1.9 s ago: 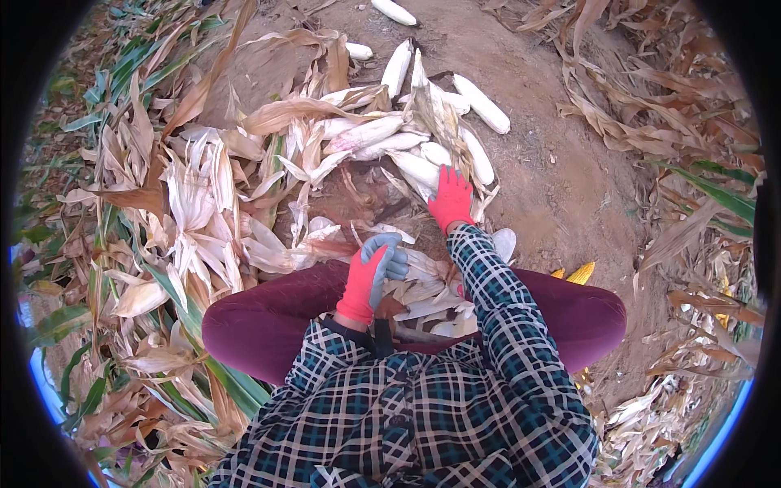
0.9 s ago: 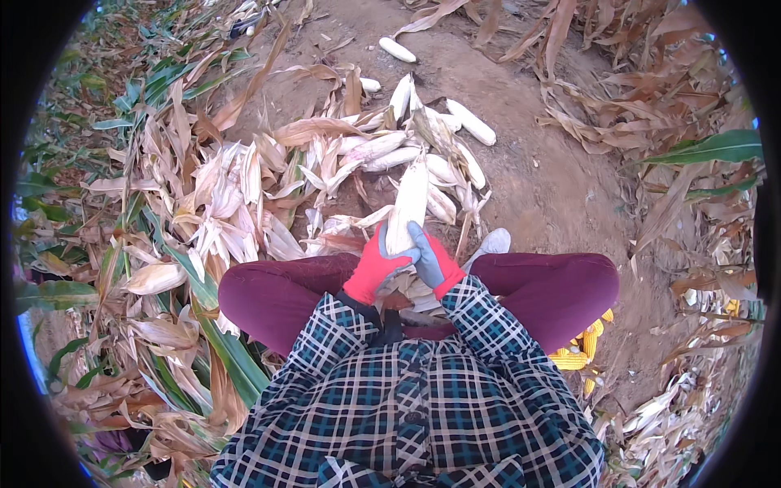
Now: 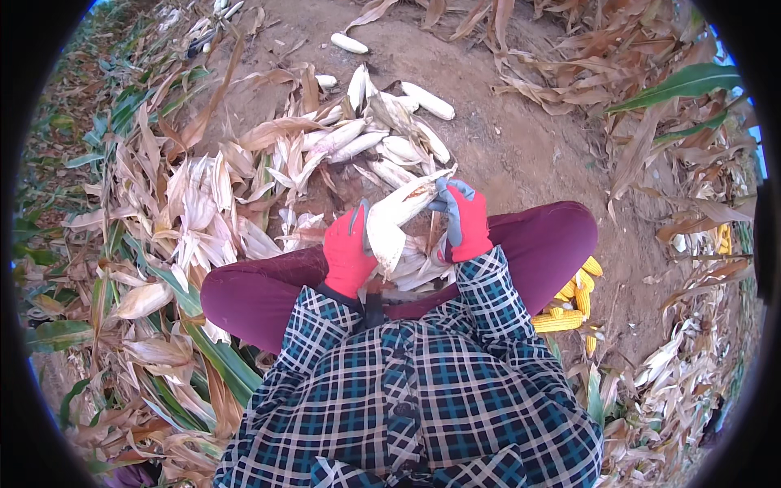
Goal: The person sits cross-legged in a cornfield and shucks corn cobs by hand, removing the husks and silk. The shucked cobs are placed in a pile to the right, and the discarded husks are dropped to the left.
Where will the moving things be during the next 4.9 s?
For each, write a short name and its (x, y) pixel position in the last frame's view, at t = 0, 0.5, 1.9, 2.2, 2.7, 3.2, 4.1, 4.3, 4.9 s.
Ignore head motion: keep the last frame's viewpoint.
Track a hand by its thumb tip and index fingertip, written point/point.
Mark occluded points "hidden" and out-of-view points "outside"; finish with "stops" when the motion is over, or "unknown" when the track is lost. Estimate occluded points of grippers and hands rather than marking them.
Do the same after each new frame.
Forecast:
yellow corn cob with a pale tip: (398, 210) (392, 209) (360, 208) (362, 218) (357, 240) (365, 229) (417, 174) (404, 187) (342, 269)
pale dry corn husk bunch: hidden hidden hidden hidden hidden hidden (360, 242) (376, 270) (285, 232)
left hand: (376, 245)/(362, 203) (401, 255)/(400, 229) (352, 186)/(340, 168) (328, 182)/(338, 176) (322, 178)/(360, 186) (306, 181)/(321, 192) (340, 203)/(317, 164) (399, 234)/(391, 189) (427, 268)/(424, 238)
right hand: (442, 179)/(438, 188) (440, 180)/(428, 175) (357, 256)/(368, 211) (360, 267)/(368, 221) (375, 299)/(356, 251) (365, 265)/(360, 224) (410, 168)/(416, 144) (407, 175)/(396, 158) (345, 288)/(335, 247)

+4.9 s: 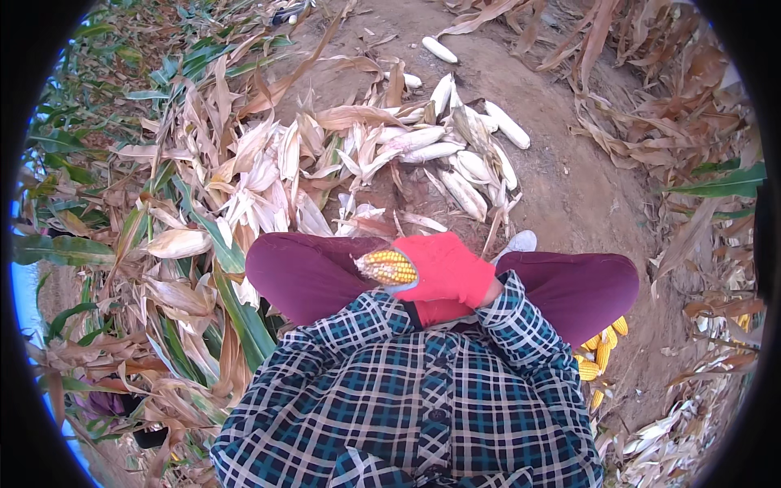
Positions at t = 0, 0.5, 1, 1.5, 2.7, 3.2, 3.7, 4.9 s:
yellow corn cob with a pale tip: (400, 268) (551, 218) (484, 218) (450, 221) (425, 198) (439, 209) (596, 227) hidden
pale dry corn husk bunch: (341, 214) (269, 159) (285, 134) stops
left hand: (479, 288)/(483, 259) (273, 133)/(232, 126) (462, 248)/(455, 202) (431, 261)/(452, 245) (418, 232)/(394, 191) (424, 241)/(412, 201) (461, 261)/(469, 228) (418, 219)/(424, 212)
right hand: (400, 288)/(400, 246) (594, 198)/(559, 183) (512, 197)/(495, 183) (481, 207)/(474, 195) (452, 240)/(463, 215) (453, 227)/(443, 233) (594, 239)/(575, 204) (463, 204)/(484, 197)

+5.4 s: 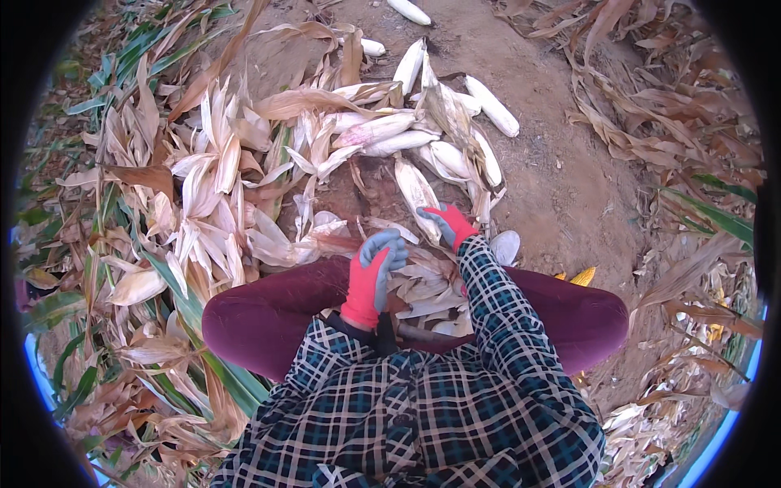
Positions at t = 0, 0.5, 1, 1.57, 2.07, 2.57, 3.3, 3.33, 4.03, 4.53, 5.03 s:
long yellow corn cob: (419, 199) (383, 239) (425, 251) (420, 258) (410, 236) (419, 242) (368, 246) (353, 250) (373, 255) (391, 279) (401, 297)
left hand: (391, 246)/(393, 233) (403, 257)/(406, 242) (419, 281)/(401, 240) (404, 275)/(398, 234) (433, 260)/(407, 224) (426, 259)/(413, 218) (365, 210)/(371, 212) (338, 208)/(349, 210) (361, 213)/(367, 208) (336, 223)/(366, 214) (371, 250)/(386, 243)
right hand: (420, 215)/(426, 211) (404, 272)/(401, 250) (455, 228)/(454, 232) (467, 230)/(457, 232) (462, 220)/(454, 217) (481, 220)/(472, 251) (431, 260)/(427, 282) (428, 279)/(423, 297) (389, 293)/(411, 239) (388, 322)/(402, 272) (403, 317)/(420, 269)

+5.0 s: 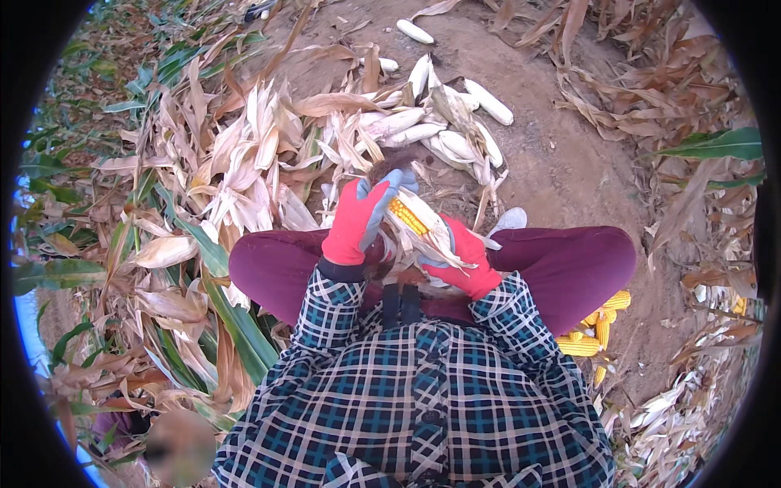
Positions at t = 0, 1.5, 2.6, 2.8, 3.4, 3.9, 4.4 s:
long yellow corn cob: (417, 223) (425, 198) (524, 178) (515, 178) (448, 176) (428, 174) (416, 167)
pale dry corn husk bunch: hidden hidden (433, 204) (454, 208) (439, 271) (429, 266) (426, 256)
left hand: (391, 174)/(404, 180) (355, 144)/(370, 161) (352, 187)/(341, 184) (439, 198)/(407, 160) (437, 231)/(425, 214) (420, 226)/(416, 209) (405, 222)/(397, 208)
right hand: (421, 265)/(435, 215) (437, 197)/(440, 175) (538, 156)/(544, 152) (495, 168)/(517, 155) (445, 177)/(455, 156) (442, 193)/(443, 192) (462, 205)/(463, 193)

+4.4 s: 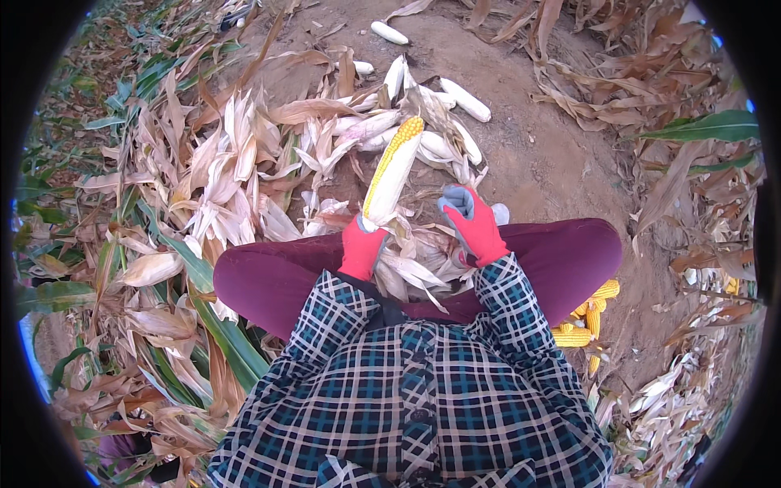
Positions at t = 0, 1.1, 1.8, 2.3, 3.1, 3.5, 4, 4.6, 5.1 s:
long yellow corn cob: (393, 171) (352, 154) (443, 198) (406, 228) (481, 210) (461, 205) (430, 203) (380, 228) (421, 239)
pale dry corn husk bunch: (409, 259) (390, 237) (422, 264) (327, 200) (181, 100) (152, 224) (241, 215) stops
left hand: (385, 227)/(376, 213) (368, 209)/(366, 201) (423, 244)/(410, 219) (436, 272)/(436, 253) (196, 141)/(158, 138) (342, 193)/(312, 162) (391, 203)/(427, 221) (326, 187)/(343, 184) (276, 157)/(300, 150)
right hand: (440, 206)/(441, 194) (400, 266)/(406, 276) (448, 173)/(446, 162) (377, 252)/(380, 218) (514, 185)/(493, 185) (487, 184)/(481, 180) (425, 200)/(431, 184) (404, 270)/(403, 226) (439, 239)/(415, 247)

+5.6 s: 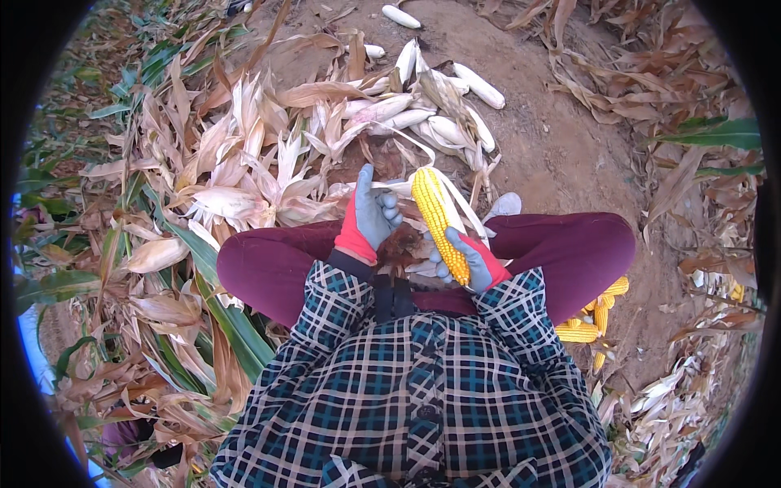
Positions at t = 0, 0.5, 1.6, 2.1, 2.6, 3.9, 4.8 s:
long yellow corn cob: (441, 226) (444, 214) (384, 216) (392, 238) (379, 203) (385, 229) (414, 252)
left hand: (370, 170)/(398, 189) (355, 166)/(377, 167) (338, 160)/(367, 156) (360, 169)/(391, 173) (328, 164)/(352, 163) (341, 168)/(365, 168) (399, 173)/(435, 184)
right hand: (454, 228)/(432, 238) (458, 213)/(430, 225) (430, 257)/(432, 246) (506, 196)/(494, 202) (438, 234)/(442, 202) (431, 267)/(430, 261) (488, 122)/(480, 118)

